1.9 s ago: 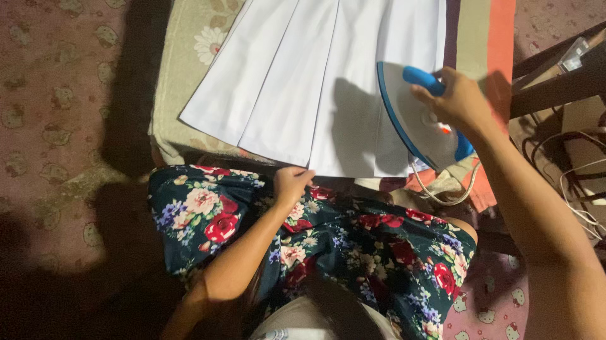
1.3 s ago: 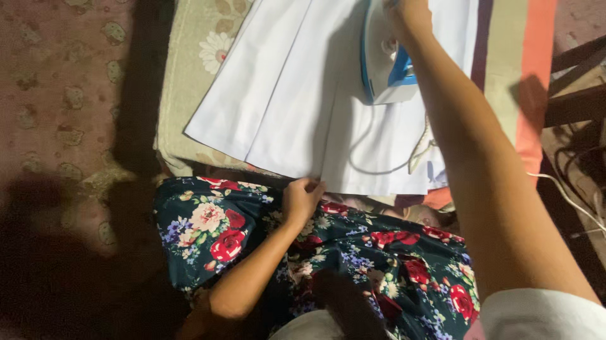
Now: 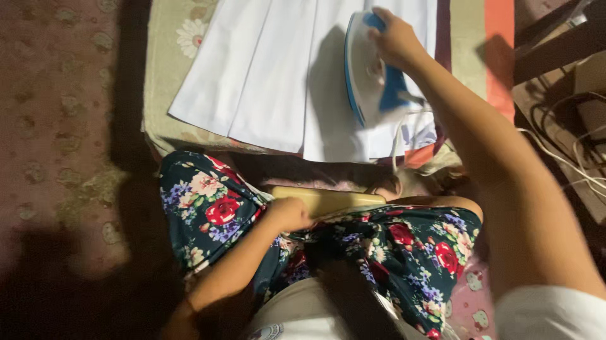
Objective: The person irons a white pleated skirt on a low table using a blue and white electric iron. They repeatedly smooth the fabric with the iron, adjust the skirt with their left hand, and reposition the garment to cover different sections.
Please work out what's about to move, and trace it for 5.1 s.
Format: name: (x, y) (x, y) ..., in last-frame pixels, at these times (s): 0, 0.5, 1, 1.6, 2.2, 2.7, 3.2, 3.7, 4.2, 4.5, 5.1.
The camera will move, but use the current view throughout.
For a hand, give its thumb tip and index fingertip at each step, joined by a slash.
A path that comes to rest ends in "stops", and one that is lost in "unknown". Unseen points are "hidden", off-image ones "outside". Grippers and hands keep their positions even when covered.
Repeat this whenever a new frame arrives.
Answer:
blue and white electric iron: (375, 68) (363, 94) (355, 126) (359, 143) (367, 144) (365, 148) (363, 155) (361, 167) (366, 103) (368, 113) (383, 105)
white pleated skirt: (312, 70) (312, 78) (314, 91) (311, 98) (308, 97) (310, 96) (306, 95) (324, 63) (324, 63) (324, 63) (327, 68)
left hand: (306, 225)/(300, 223) (313, 152)/(309, 159) (307, 151)/(304, 154) (304, 151)/(297, 152) (293, 150)/(278, 149) (252, 135)/(250, 141) (241, 128)/(242, 135) (281, 222)/(282, 217) (295, 163)/(285, 145) (329, 171)/(330, 145) (340, 176)/(334, 172)
right hand: (372, 32)/(378, 9) (359, 60)/(366, 38) (359, 113)/(367, 84) (357, 154)/(374, 133) (360, 171)/(360, 145) (351, 179)/(337, 154) (347, 181)/(328, 167) (349, 184)/(341, 152) (367, 70)/(378, 56) (369, 79)/(382, 63) (391, 77)/(400, 60)

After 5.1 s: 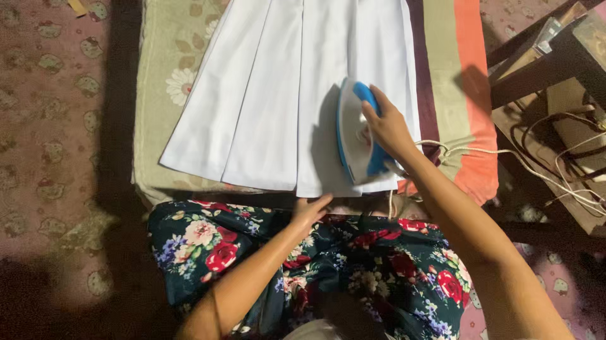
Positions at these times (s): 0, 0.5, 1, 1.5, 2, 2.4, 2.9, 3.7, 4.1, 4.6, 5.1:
blue and white electric iron: (362, 132) (356, 71) (352, 56) (356, 127) (358, 68) (358, 35) (358, 97) (344, 77) (347, 25) (339, 53) (350, 142)
white pleated skirt: (305, 96) (303, 102) (299, 105) (302, 101) (302, 104) (302, 107) (301, 107) (309, 100) (312, 104) (309, 108) (307, 98)
left hand: (328, 201)/(322, 197) (345, 195)/(344, 193) (342, 191)/(340, 190) (342, 197)/(338, 204) (343, 199)/(341, 192) (345, 199)/(344, 207) (341, 198)/(341, 199) (346, 202)/(345, 203) (349, 202)/(352, 201) (349, 204)/(346, 212) (333, 193)/(336, 195)
right hand: (366, 107)/(373, 89) (353, 36)/(363, 22) (353, 17)/outside (354, 103)/(362, 82) (354, 37)/(363, 22) outside (357, 72)/(366, 53) (338, 49)/(345, 34) outside (336, 19)/(344, 5) (346, 115)/(350, 94)

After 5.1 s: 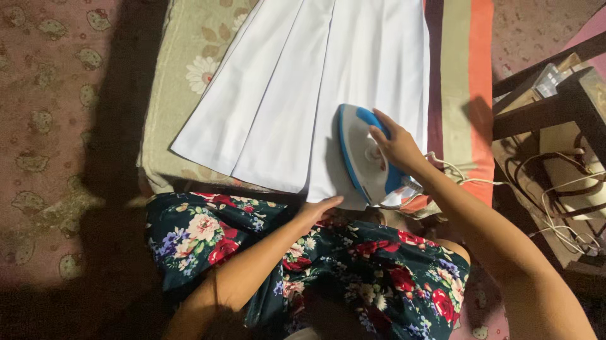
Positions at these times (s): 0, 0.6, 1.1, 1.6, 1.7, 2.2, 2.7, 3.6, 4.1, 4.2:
blue and white electric iron: (369, 154) (384, 55) (380, 32) (381, 70) (379, 81) (370, 157) (371, 74) (371, 52) (367, 127) (366, 143)
white pleated skirt: (322, 102) (323, 106) (322, 115) (321, 112) (320, 110) (323, 104) (322, 110) (323, 112) (327, 112) (328, 113)
left hand: (338, 201)/(339, 203) (342, 209)/(330, 209) (340, 213)/(346, 221) (339, 207)/(325, 205) (340, 204)/(324, 203) (331, 202)/(325, 200) (334, 207)/(330, 206) (336, 208)/(332, 215) (330, 205)/(319, 202) (326, 205)/(315, 206)
right hand: (371, 127)/(375, 107) (388, 20)/(396, 7) outside (389, 31)/(399, 20) (386, 50)/(395, 38) (373, 132)/(378, 115) (374, 41)/(382, 29) (377, 18)/(387, 7) (372, 101)/(382, 84) (370, 116)/(380, 97)

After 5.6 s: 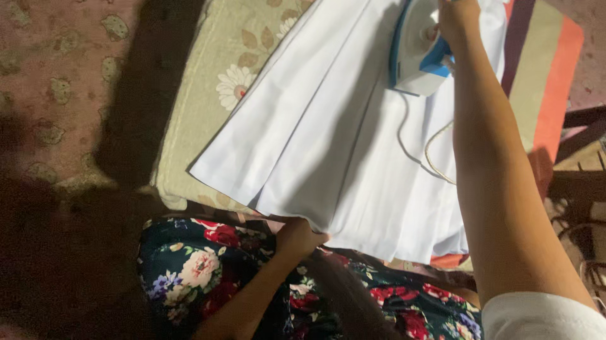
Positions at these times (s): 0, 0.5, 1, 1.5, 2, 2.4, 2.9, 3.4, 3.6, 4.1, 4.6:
blue and white electric iron: (421, 45) (400, 103) (372, 202) (382, 154) (391, 89) (381, 127) (364, 212) (372, 123) (373, 112) (350, 209) (466, 233)
white pleated skirt: (360, 134) (359, 141) (356, 141) (358, 141) (356, 138) (355, 140) (355, 143) (352, 142) (351, 142) (359, 138) (347, 143)
left hand: (328, 238)/(313, 240) (322, 231)/(305, 227) (321, 232)/(305, 222) (323, 231)/(306, 223) (324, 233)/(308, 226) (321, 231)/(305, 223) (321, 232)/(308, 222) (324, 232)/(317, 222) (324, 231)/(316, 221) (317, 236)/(307, 223) (360, 294)/(374, 267)
right hand: outside/(444, 6) (416, 67)/(429, 53) (381, 181)/(395, 158) (395, 123)/(409, 105) (410, 46)/(418, 45) (395, 95)/(409, 79) (369, 193)/(381, 167) (383, 93)/(395, 77) (383, 74)/(390, 75) (362, 191)/(371, 165) (470, 226)/(490, 196)

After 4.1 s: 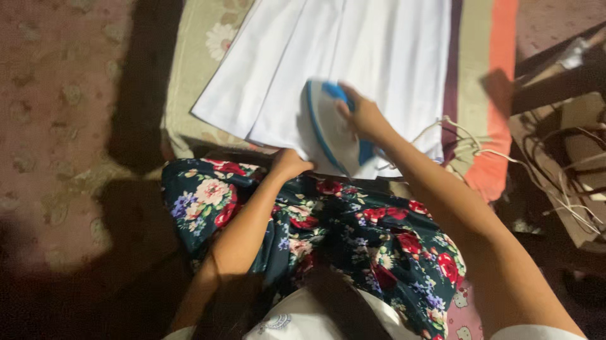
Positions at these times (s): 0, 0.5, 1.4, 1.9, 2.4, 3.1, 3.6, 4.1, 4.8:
blue and white electric iron: (335, 127) (431, 118) (410, 24) (413, 25) (443, 125) (388, 51) (389, 70) (384, 112) (398, 144)
white pleated skirt: (336, 81) (329, 92) stops
left hand: (313, 167)/(304, 161) (357, 204)/(365, 175) (354, 199)/(376, 171) (350, 196)/(376, 174) (356, 195)/(378, 174) (358, 189)/(378, 174) (360, 181)/(371, 169) (303, 149)/(294, 137) (311, 130)/(302, 114)
right hand: (341, 105)/(345, 86) (431, 106)/(444, 83) outside outside (439, 106)/(445, 92) (380, 23)/(399, 21) (383, 50)/(399, 47) (375, 103)/(392, 94) (385, 127)/(403, 133)

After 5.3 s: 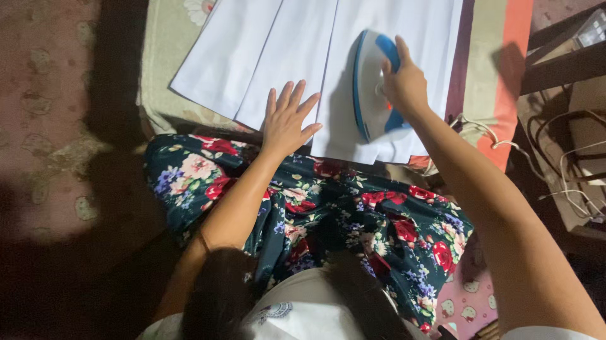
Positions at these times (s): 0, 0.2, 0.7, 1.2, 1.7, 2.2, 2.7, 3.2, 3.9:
blue and white electric iron: (378, 86) (382, 61) (369, 107) (373, 79) (359, 127) (361, 107) (409, 124) (426, 84) (414, 72)
left hand: (321, 125)/(318, 94) (320, 126)/(318, 94) (320, 123)/(318, 92) (320, 123)/(317, 91) (319, 121)/(318, 91) (318, 122)/(318, 91) (318, 123)/(316, 92) (320, 123)/(318, 91) (328, 136)/(325, 101)
right hand: (386, 64)/(401, 40) (386, 28)/(401, 6) (379, 85)/(392, 60) (385, 49)/(396, 26) (367, 113)/(379, 88) (368, 83)/(382, 58) (418, 99)/(435, 74) (443, 56)/(459, 33) (423, 56)/(433, 29)

